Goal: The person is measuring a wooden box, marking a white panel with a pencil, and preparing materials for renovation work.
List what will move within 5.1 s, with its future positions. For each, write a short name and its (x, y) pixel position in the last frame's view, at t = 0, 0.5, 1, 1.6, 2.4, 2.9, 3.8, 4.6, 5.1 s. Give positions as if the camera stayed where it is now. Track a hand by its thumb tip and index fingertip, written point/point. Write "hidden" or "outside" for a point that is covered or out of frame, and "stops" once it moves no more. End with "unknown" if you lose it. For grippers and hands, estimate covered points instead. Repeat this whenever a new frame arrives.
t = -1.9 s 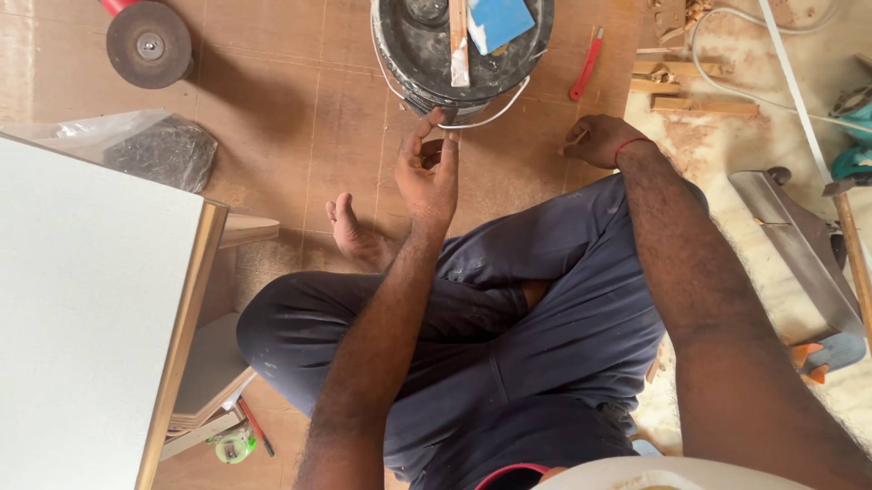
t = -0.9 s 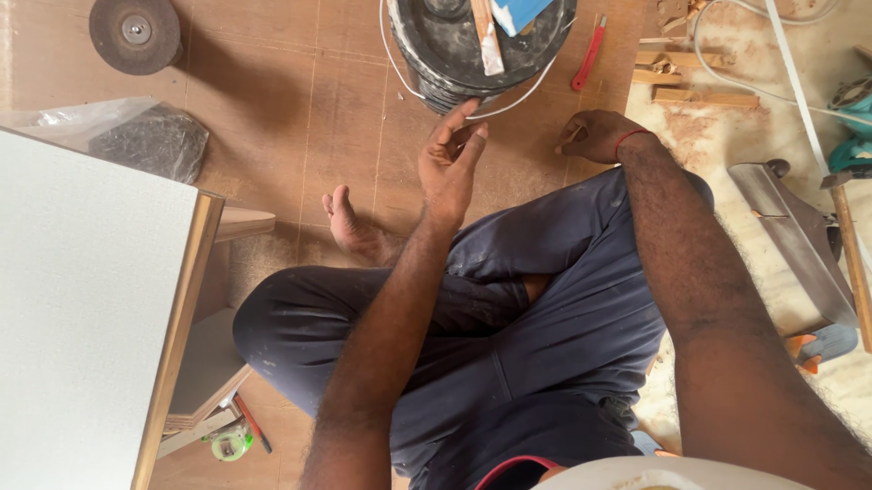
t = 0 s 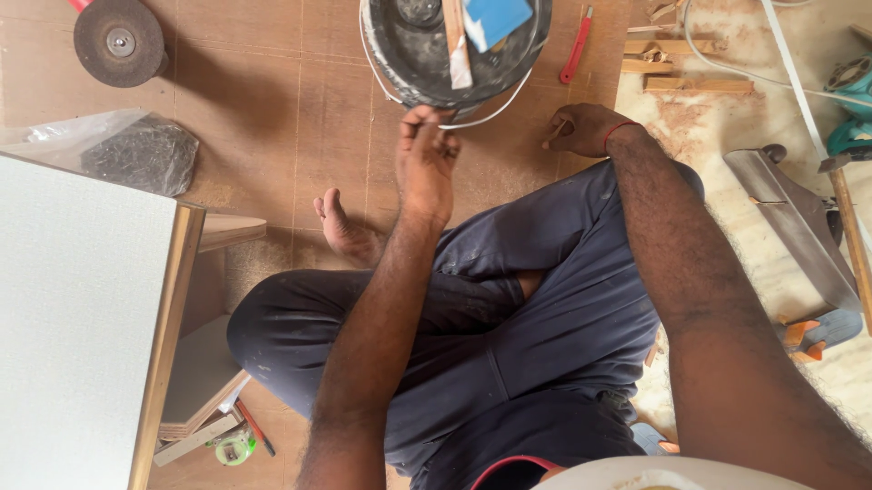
left hand: (434, 118)/(431, 110) (403, 101)/(391, 91) (409, 102)/(396, 91) (404, 96)/(399, 93) (411, 95)/(397, 90) (412, 93)/(403, 93) (406, 92)/(406, 100) (398, 90)/(402, 99) (398, 93)/(399, 99)

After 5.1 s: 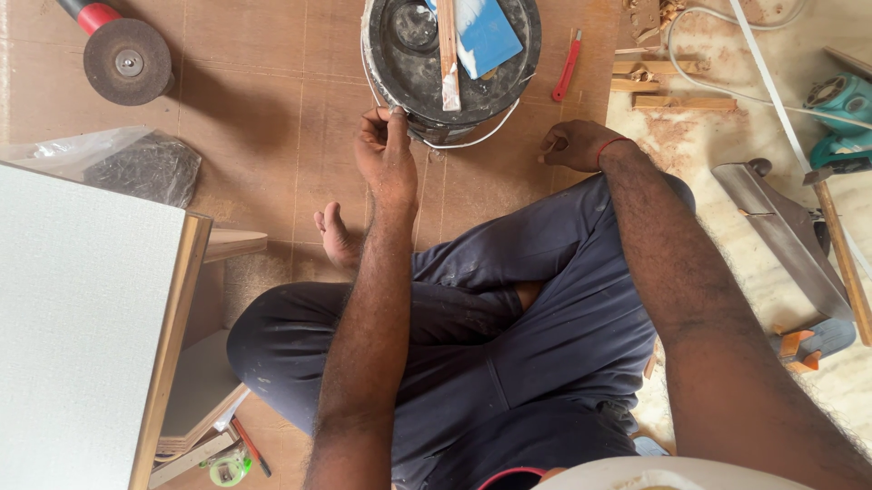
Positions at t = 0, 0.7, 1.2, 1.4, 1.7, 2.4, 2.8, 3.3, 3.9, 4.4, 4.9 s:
left hand: (397, 109)/(398, 115) (400, 123)/(398, 114) (422, 121)/(397, 111) (430, 122)/(397, 110) (429, 121)/(398, 109) (428, 123)/(409, 119) (428, 120)/(404, 112) (430, 120)/(423, 123) (409, 110)/(416, 119) (374, 108)/(381, 117) (309, 102)/(305, 103)

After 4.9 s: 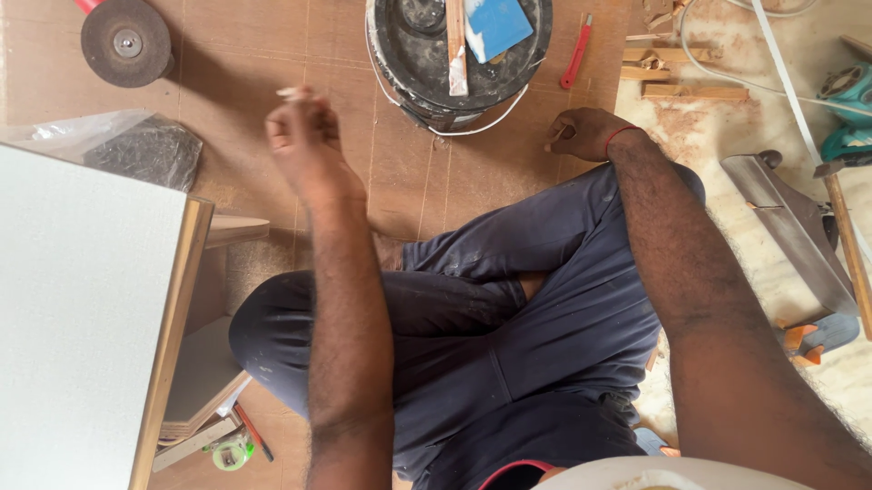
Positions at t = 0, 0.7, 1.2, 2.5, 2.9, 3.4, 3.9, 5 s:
left hand: (308, 96)/(304, 97) (428, 124)/(417, 119) (444, 117)/(422, 117) (428, 118)/(422, 119) (423, 119)/(426, 126) (435, 131)/(446, 149) (426, 120)/(433, 128) (424, 125)/(426, 135)

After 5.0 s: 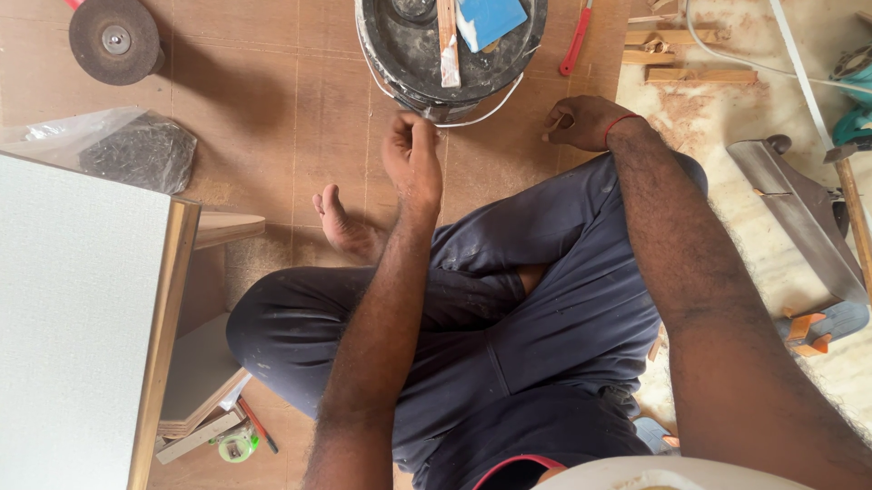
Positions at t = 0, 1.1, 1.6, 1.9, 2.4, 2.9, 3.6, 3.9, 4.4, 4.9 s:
left hand: (422, 115)/(424, 125) (432, 117)/(426, 118) (462, 136)/(456, 137) (447, 113)/(426, 115) (453, 117)/(448, 124) (440, 109)/(438, 111) (435, 108)/(434, 110) (439, 107)/(438, 111) (439, 111)/(437, 113) (399, 112)/(406, 127)

